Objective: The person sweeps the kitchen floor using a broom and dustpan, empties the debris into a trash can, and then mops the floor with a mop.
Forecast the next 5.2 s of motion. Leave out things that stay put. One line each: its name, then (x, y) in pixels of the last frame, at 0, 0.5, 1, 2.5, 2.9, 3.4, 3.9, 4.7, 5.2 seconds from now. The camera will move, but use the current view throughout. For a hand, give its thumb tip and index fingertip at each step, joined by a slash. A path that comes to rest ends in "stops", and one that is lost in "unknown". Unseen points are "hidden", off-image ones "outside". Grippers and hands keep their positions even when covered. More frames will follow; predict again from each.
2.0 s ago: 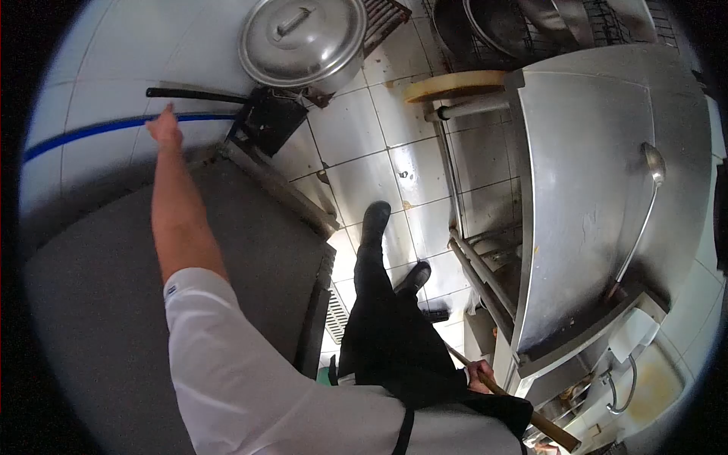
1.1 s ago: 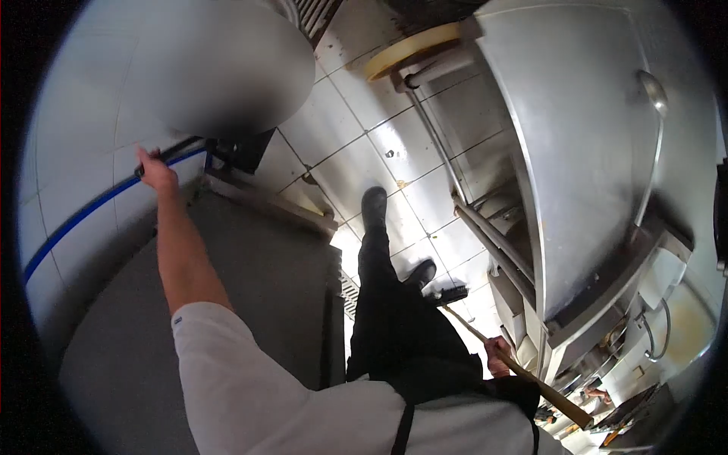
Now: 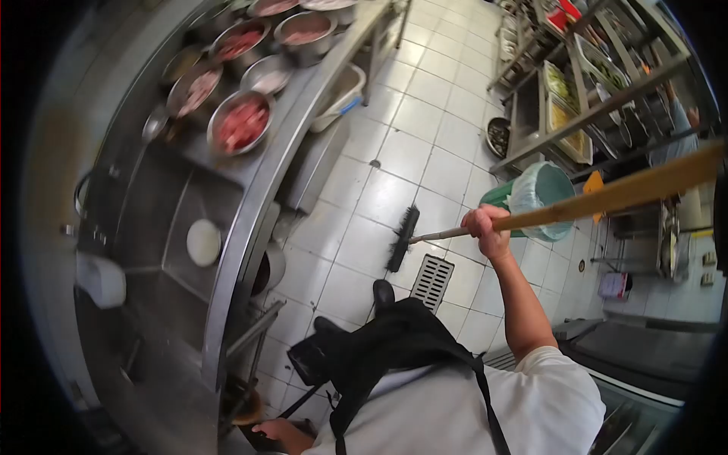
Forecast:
black broom with wooden handle: (457, 232) (524, 130) (558, 54) (488, 9) outside outside outside outside outside
black long-handled dustpan: (314, 362) (344, 223) (420, 118) (442, 2) outside outside outside outside outside
left hand: (250, 423)/(256, 428) (315, 221)/(320, 228) (403, 65)/(405, 76) outside outside outside stops
right hand: (478, 209)/(481, 232) (554, 118)/(552, 137) (583, 54)/(581, 59) (492, 14)/(493, 18) outside outside outside outside outside

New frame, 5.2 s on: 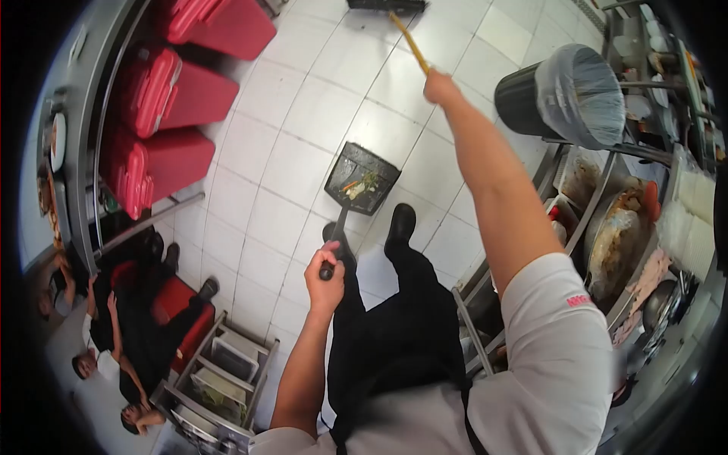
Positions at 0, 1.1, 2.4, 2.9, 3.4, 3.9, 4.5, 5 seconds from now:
black broom with wooden handle: (413, 48) (368, 191) (388, 301) (456, 239) (458, 269) (503, 278) (454, 313) (364, 348)
black long-handled dustpan: (359, 184) (316, 261) (314, 276) (351, 265) (428, 232) (457, 236) (408, 272) (304, 292)
small pile of vegetable scraps: (359, 187) (347, 222) (339, 234) (343, 231) (388, 203) (398, 197) (385, 207) (327, 225)
left hand: (339, 262)/(333, 263) (308, 309)/(303, 308) (318, 306)/(315, 302) (316, 310)/(313, 308) (392, 267)/(393, 264) (392, 270)/(394, 268) (370, 290)/(374, 288) (273, 309)/(270, 308)
right hand: (430, 81)/(431, 77) (400, 245)/(398, 218) (407, 349)/(410, 325) (463, 294)/(467, 265) (456, 318)/(466, 292) (488, 334)/(500, 310) (437, 345)/(441, 332) (366, 388)/(373, 366)

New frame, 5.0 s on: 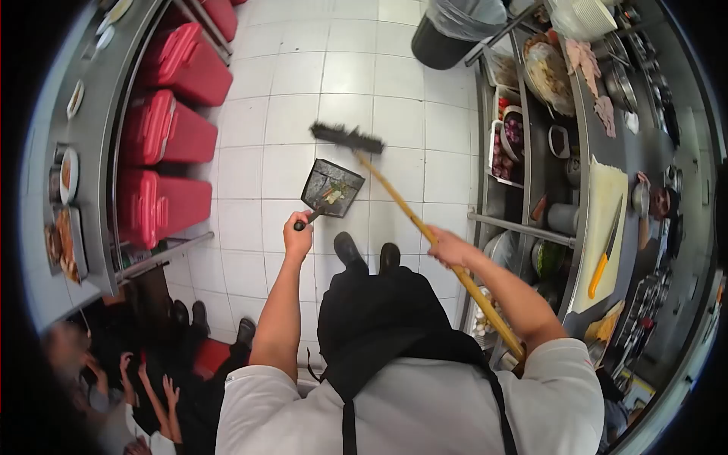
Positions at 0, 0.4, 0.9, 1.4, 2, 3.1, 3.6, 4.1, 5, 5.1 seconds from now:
black broom with wooden handle: (404, 207) (410, 185) (396, 336) (346, 271) (360, 362) (371, 323) (388, 309) (350, 387) (377, 370) (380, 340)
black long-handled dustpan: (331, 190) (347, 246) (344, 302) (326, 350) (325, 358) (346, 367) (348, 361) (346, 385) (356, 391) (354, 384)
small pile of vegetable scraps: (332, 195) (350, 248) (339, 309) (330, 354) (326, 360) (350, 370) (350, 363) (349, 384) (362, 391) (360, 386)
left hand: (309, 226)/(306, 222) (336, 286)/(333, 283) (340, 336)/(336, 334) (336, 373)/(333, 372) (334, 380)/(330, 381) (365, 392)/(361, 393) (368, 381)/(364, 381) (373, 404)/(372, 408) (366, 401)/(363, 404) (360, 395)/(357, 399)
right hand: (430, 253)/(423, 229) (427, 216)/(425, 202) (432, 360)/(420, 344) (368, 293)/(366, 281) (407, 376)/(391, 357) (413, 341)/(400, 320) (425, 321)/(423, 319) (388, 390)/(370, 378) (428, 385)/(415, 371) (434, 363)/(428, 352)

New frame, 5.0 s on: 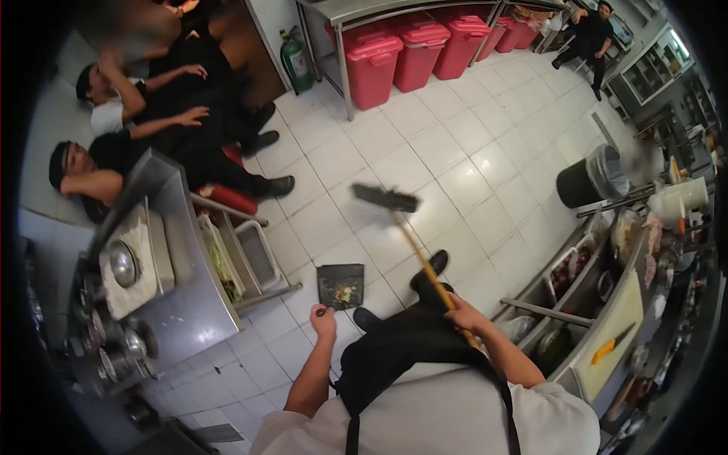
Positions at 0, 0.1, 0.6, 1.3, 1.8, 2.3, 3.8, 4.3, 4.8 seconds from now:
black broom with wooden handle: (423, 260) (450, 242) (523, 261) (528, 227) (538, 217) (537, 215) (409, 278) (463, 264) (535, 208)
black long-handled dustpan: (340, 288) (355, 275) (535, 190) (634, 156) (623, 159) (622, 163) (517, 200) (510, 123) (527, 102)
small pile of vegetable scraps: (344, 295) (352, 286) (483, 210) hidden hidden hidden hidden hidden hidden
left hand: (331, 309)/(325, 308) (343, 293)/(337, 291) (511, 183)/(510, 177) (572, 126)/(575, 132) (560, 135)/(564, 140) (564, 132)/(568, 137) (540, 125)/(531, 129) (520, 93)/(511, 98) (526, 73)/(523, 77)
right hand: (445, 317)/(443, 298) (463, 306)/(462, 296) (509, 294)/(508, 296) (512, 256)/(505, 260) (526, 229)/(524, 238) (524, 226)/(522, 234) (373, 237)/(371, 239) (447, 230)/(443, 232) (509, 198)/(504, 199)

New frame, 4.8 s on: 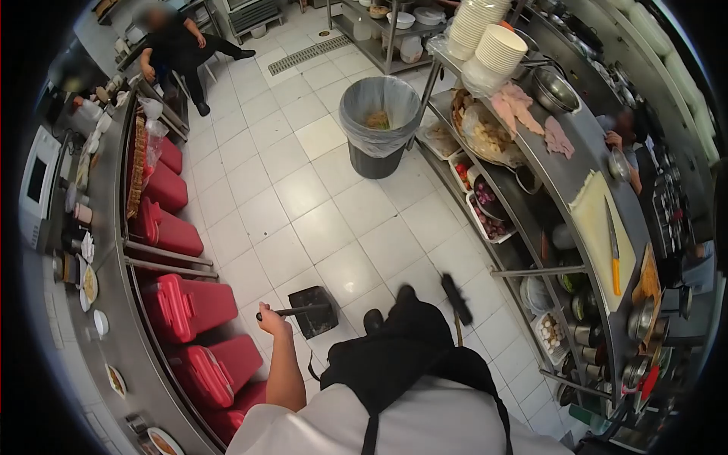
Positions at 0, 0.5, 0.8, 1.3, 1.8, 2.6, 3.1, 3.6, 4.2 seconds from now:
black broom with wooden handle: (458, 326) (359, 188) (317, 126) (308, 73) (330, 28) (323, 25) (317, 31) (274, 44) (321, 69)
black long-handled dustpan: (311, 312) (268, 208) (247, 178) (228, 104) (285, 30) (314, 19) (292, 26) (282, 42) (285, 59)
left hand: (259, 303)/(265, 304) (195, 245)/(202, 246) (185, 211)/(192, 211) (214, 99)/(214, 103) (272, 41)/(269, 41) (309, 22)/(308, 22) (282, 30)/(282, 30) (269, 47)/(269, 46) (266, 61)/(268, 60)
right hand: (457, 378)/(457, 382) (392, 228)/(392, 230) (338, 150)/(342, 152) (313, 84)/(320, 83) (333, 33)/(336, 35) (328, 21)/(330, 28) (311, 36)/(319, 37) (267, 44)/(274, 50) (306, 79)/(318, 81)

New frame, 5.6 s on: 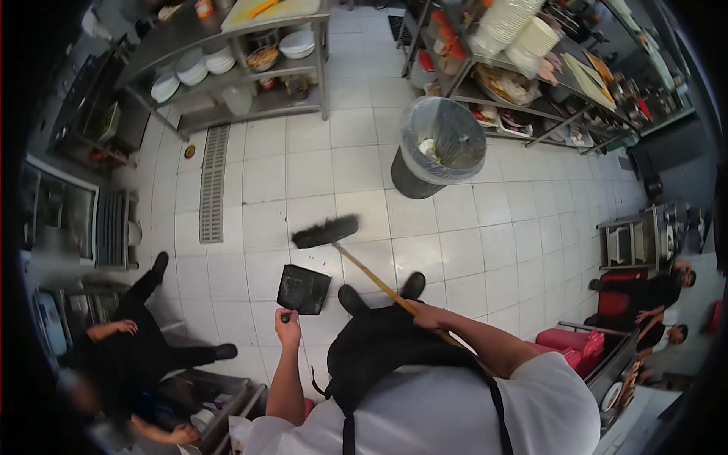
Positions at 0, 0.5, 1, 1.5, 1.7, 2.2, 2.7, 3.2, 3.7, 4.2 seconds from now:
black broom with wooden handle: (375, 279) (484, 303) (498, 301) (531, 286) (553, 274) (577, 261) (610, 239) (629, 206) (646, 193) (650, 186)
black long-handled dustpan: (303, 291) (471, 219) (444, 144) (466, 143) (543, 180) (595, 182) (587, 160) (632, 169) (651, 164) (655, 158)
left hand: (295, 311)/(292, 314) (257, 254)/(270, 262) (359, 276)/(364, 270) (397, 254)/(401, 256) (456, 194)/(460, 201) (591, 147)/(587, 149) (592, 139)/(582, 138) (630, 153)/(627, 154) (649, 149)/(647, 150) (653, 151)/(652, 151)
right hand: (414, 322)/(404, 304) (483, 341)/(483, 331) (493, 351)/(494, 343) (526, 331)/(526, 329) (544, 310)/(542, 310) (569, 270)/(567, 273) (610, 246)/(606, 248) (632, 213)/(629, 214) (646, 195)/(644, 196) (651, 186)/(650, 187)

